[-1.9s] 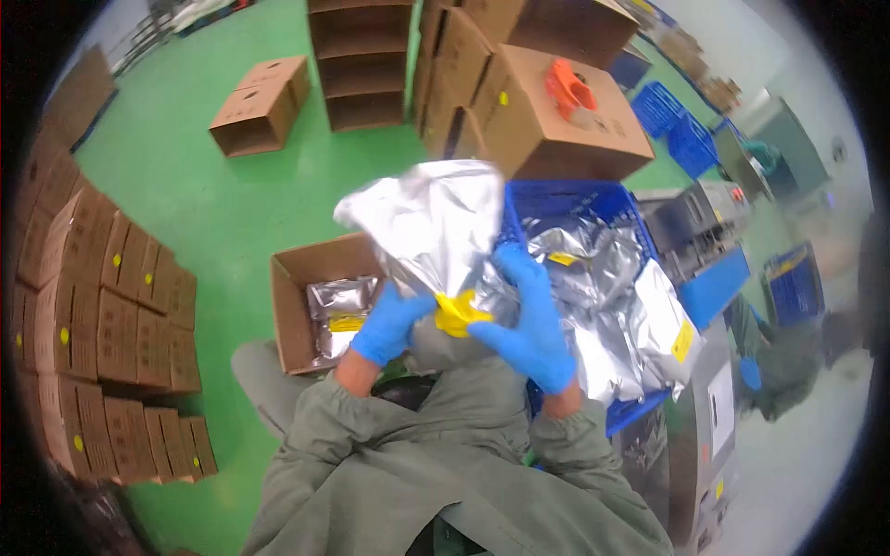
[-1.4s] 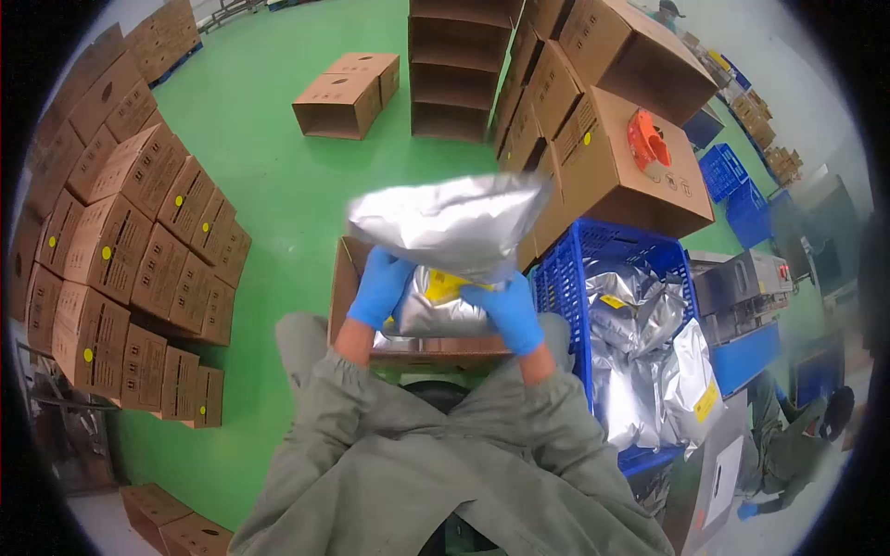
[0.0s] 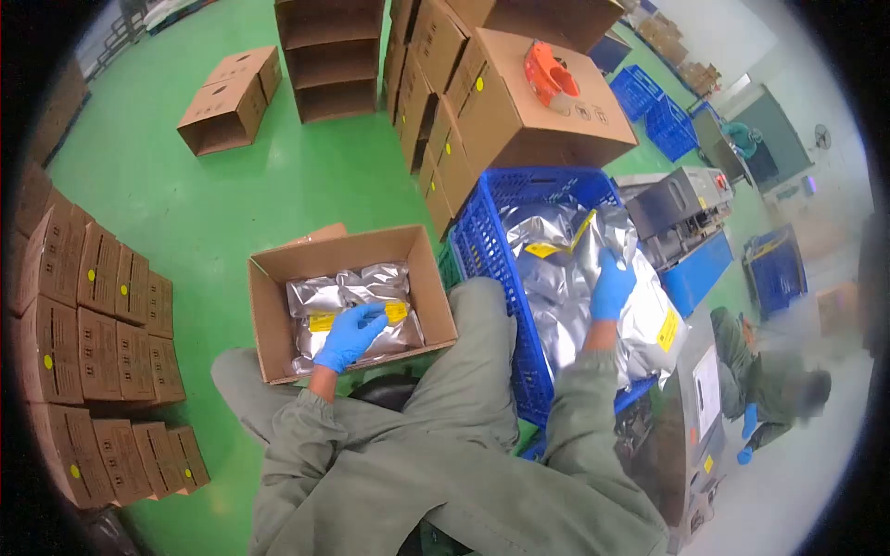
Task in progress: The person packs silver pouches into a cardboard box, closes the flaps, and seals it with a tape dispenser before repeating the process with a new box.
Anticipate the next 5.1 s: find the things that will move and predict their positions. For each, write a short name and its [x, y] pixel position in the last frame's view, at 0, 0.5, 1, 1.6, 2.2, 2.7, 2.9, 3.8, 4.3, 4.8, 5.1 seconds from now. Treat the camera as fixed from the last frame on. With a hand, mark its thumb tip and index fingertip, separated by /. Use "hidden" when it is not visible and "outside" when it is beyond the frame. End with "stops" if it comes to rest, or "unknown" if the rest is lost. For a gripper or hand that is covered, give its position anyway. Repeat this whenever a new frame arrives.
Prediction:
silver pouch with yellow label: [604, 250] [314, 236] [323, 258] [310, 261] [317, 307] [312, 304] [311, 311] stops
silver pouch with yellow label: [542, 257] [542, 257] [542, 257] [542, 257] [542, 257] [554, 265] [562, 259] [343, 242] [374, 293] stops
silver pouch with yellow label: [560, 334] [560, 334] [560, 334] [560, 334] [560, 334] [560, 334] [560, 334] [560, 334] [560, 334] [575, 344] [574, 333]
left hand: [387, 322]/[384, 309] [341, 270]/[331, 250] [309, 292]/[303, 272] [283, 274]/[265, 250] [340, 327]/[339, 294] [340, 341]/[337, 317] [395, 314]/[396, 310] [328, 266]/[315, 247] [372, 332]/[353, 312] [393, 318]/[393, 285] [403, 314]/[392, 284]
right hand: [604, 251]/[607, 249] [453, 286]/[460, 247] [321, 259]/[340, 235] [329, 281]/[348, 245] [379, 309]/[381, 289] [564, 269]/[576, 272] [568, 247]/[581, 244] [365, 266]/[373, 232] [400, 315]/[414, 285] [611, 357]/[649, 352] [600, 363]/[615, 358]

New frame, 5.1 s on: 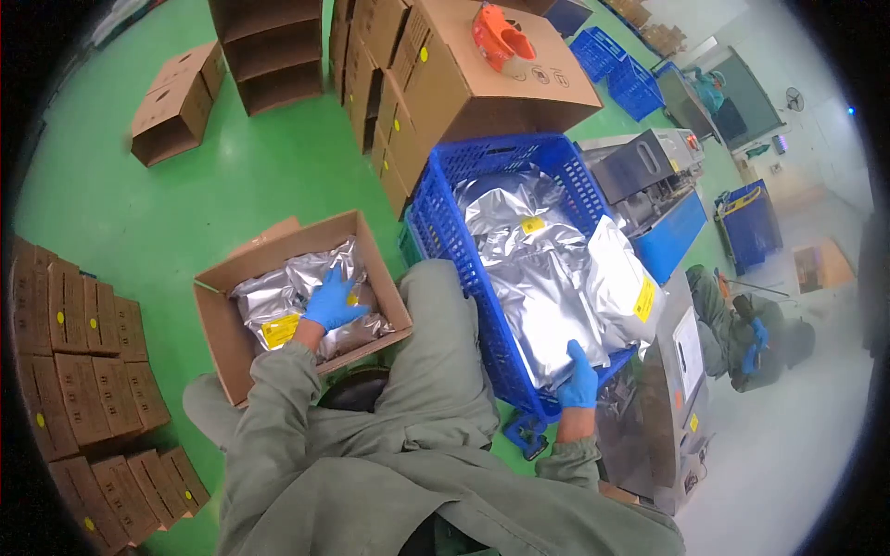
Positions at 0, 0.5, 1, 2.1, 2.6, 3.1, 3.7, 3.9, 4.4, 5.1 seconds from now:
silver pouch with yellow label: [545, 313] [320, 279] [249, 300] [278, 307] [287, 281] [287, 281] hidden hidden hidden hidden
cardboard box: [302, 306] [302, 306] [302, 306] [275, 302] [281, 290] stops
orange tape dispenser: [502, 39] [502, 39] [502, 39] [502, 39] [502, 39] [502, 39] [502, 39] [487, 19] [500, 42] [329, 314]
left hand: [363, 308]/[349, 277] [254, 261]/[314, 226] [226, 301]/[241, 282] [197, 325]/[194, 324] [272, 314]/[244, 280] [275, 311]/[258, 291] [263, 271]/[241, 250] [264, 275]/[245, 251] unknown
right hand: [576, 343]/[592, 334] [396, 406]/[384, 356] [274, 269]/[292, 180] [278, 336]/[260, 300] [275, 296]/[285, 298] [286, 260]/[283, 237] [323, 164]/[327, 141] [446, 27]/outside [469, 54]/[496, 22] [318, 335]/[315, 285]

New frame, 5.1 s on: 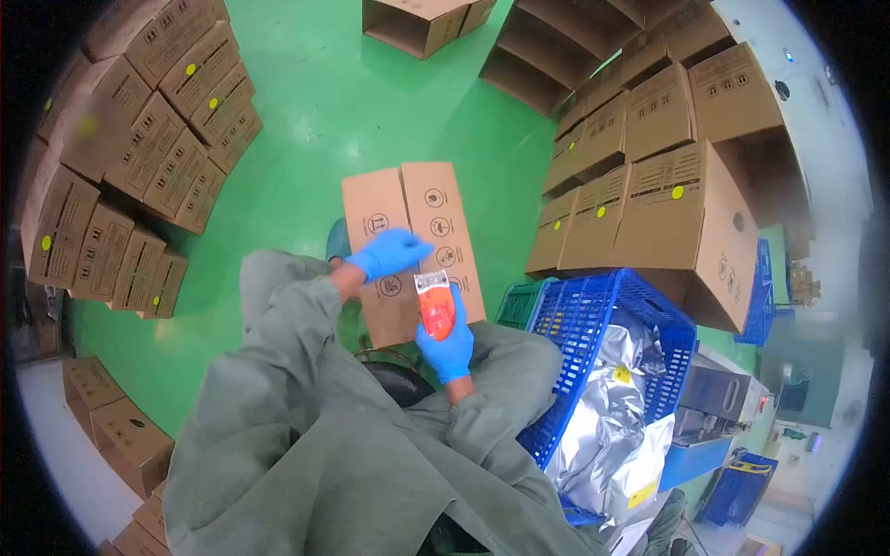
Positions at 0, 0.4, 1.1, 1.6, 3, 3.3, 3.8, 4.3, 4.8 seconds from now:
cardboard box: [413, 253] [413, 253] [412, 261] [414, 254] [417, 235] [425, 243] [296, 148] [288, 142] [288, 142]
orange tape dispenser: [437, 309] [427, 268] [404, 225] [441, 361] [734, 220] stops
left hand: [426, 251]/[420, 241] [406, 176]/[395, 182] [415, 158]/[401, 160] [411, 331]/[433, 296] [349, 145]/[350, 144] [352, 169]/[369, 175] [218, 131]/[231, 123] [324, 180]/[309, 176] [342, 178]/[334, 175]
right hand: [423, 323]/[458, 284] [413, 289]/[450, 244] [394, 227]/[417, 193] [430, 373]/[448, 334] [657, 222]/[667, 205] [489, 287]/[469, 275] [384, 136]/[365, 145] [410, 258]/[395, 263] [523, 245]/[509, 242]

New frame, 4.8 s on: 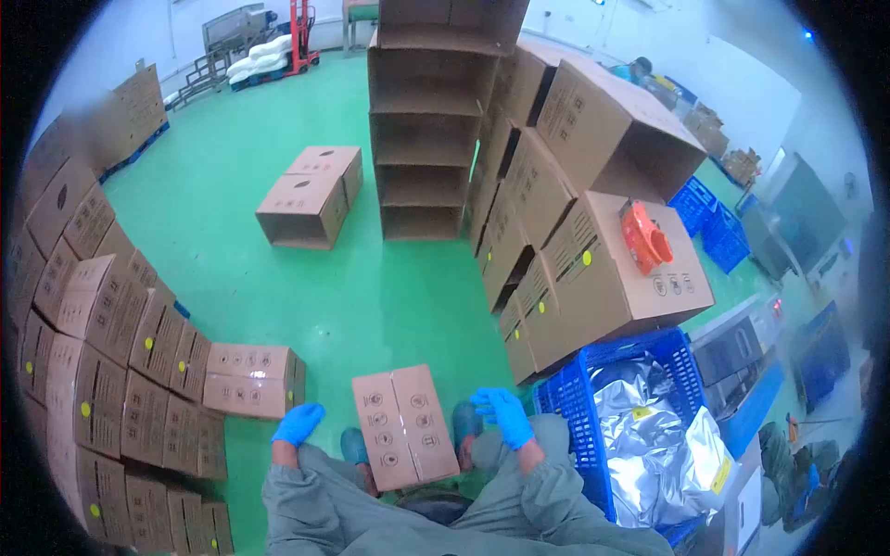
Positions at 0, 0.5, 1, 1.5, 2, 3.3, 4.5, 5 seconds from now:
cardboard box: [448, 22] hidden hidden hidden hidden [472, 71] [403, 424] [439, 474]
stack of open empty cardboard boxes: [428, 139] [428, 139] [428, 139] [412, 194] [415, 198] [416, 233] [481, 367] [481, 367]
left hand: [323, 411]/[315, 407] [383, 421]/[377, 413] [404, 372]/[393, 370] [407, 362]/[392, 362] [407, 364]/[393, 362] [292, 47]/[273, 43] [331, 456]/[321, 453] [373, 503]/[355, 485]
right hand: [488, 393]/[478, 394] [451, 357]/[444, 362] [421, 267]/[429, 264] [420, 211]/[416, 196] [420, 206]/[412, 197] [419, 354]/[414, 338] [726, 480]/[723, 482] [718, 469]/[725, 457]

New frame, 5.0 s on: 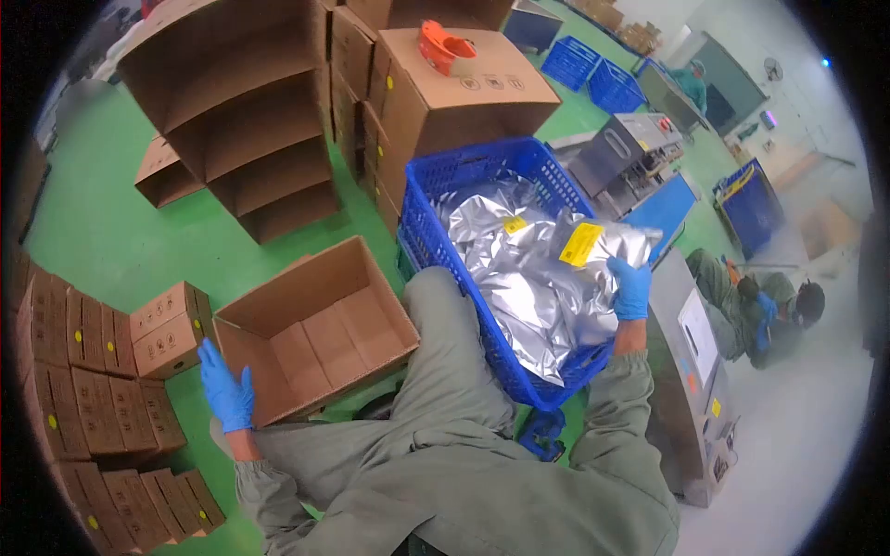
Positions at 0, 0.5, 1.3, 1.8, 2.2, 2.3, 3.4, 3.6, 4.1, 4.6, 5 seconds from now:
silver pouch with yellow label: [595, 264] [281, 238] [289, 353] [296, 355] stops
silver pouch with yellow label: hidden hidden [524, 300] [524, 300] [523, 282] [520, 276] [287, 305] [269, 268] [345, 328] stops
silver pouch with yellow label: [501, 234] [501, 234] [501, 234] [501, 234] [501, 234] [501, 234] [501, 234] [501, 234] [501, 234] [496, 225] [449, 119]
left hand: [241, 361]/[218, 345] [293, 267]/[284, 252] [297, 380]/[271, 360] [329, 398]/[326, 389] [329, 382]/[321, 367] [337, 381]/[329, 362] [272, 345]/[243, 309] [273, 315]/[259, 292] [339, 357]/[326, 348] [313, 353]/[308, 342] [408, 262]/[356, 200]
right hand: [613, 258]/[620, 246] [374, 297]/[381, 264] [325, 376]/[328, 363] [516, 279]/[539, 252] [495, 266]/[519, 259] [503, 250]/[526, 250] [316, 326]/[315, 278] [317, 299]/[321, 282] [395, 312]/[394, 302] [502, 199]/[511, 198] [383, 201]/[393, 178]

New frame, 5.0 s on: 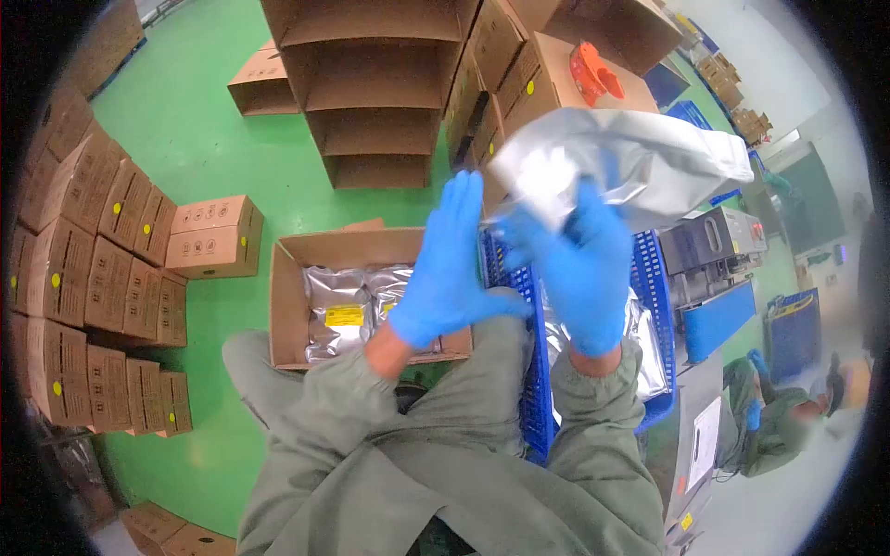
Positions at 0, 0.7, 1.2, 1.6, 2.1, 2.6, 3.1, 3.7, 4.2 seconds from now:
silver pouch with yellow label: [612, 167] [352, 185] [331, 301] [330, 295] [319, 295] stops
silver pouch with yellow label: [644, 347] [644, 347] [644, 347] [618, 344] [608, 326] [378, 259] [383, 253] [404, 302] [397, 320]
left hand: [507, 286]/[479, 202] [308, 278]/[296, 249] [328, 336]/[318, 320] [361, 336]/[363, 324] [408, 328]/[412, 313] [378, 295]/[386, 275] [366, 275]/[362, 274] [388, 342]/[412, 279] [421, 321]/[421, 291]
right hand: [525, 226]/[541, 205] [366, 296]/[377, 249] [354, 340]/[356, 326] [626, 330]/[649, 321] [628, 334]/[645, 334] [436, 311]/[451, 247] [416, 295]/[443, 255] [591, 348]/[614, 343] [632, 364]/[634, 373]

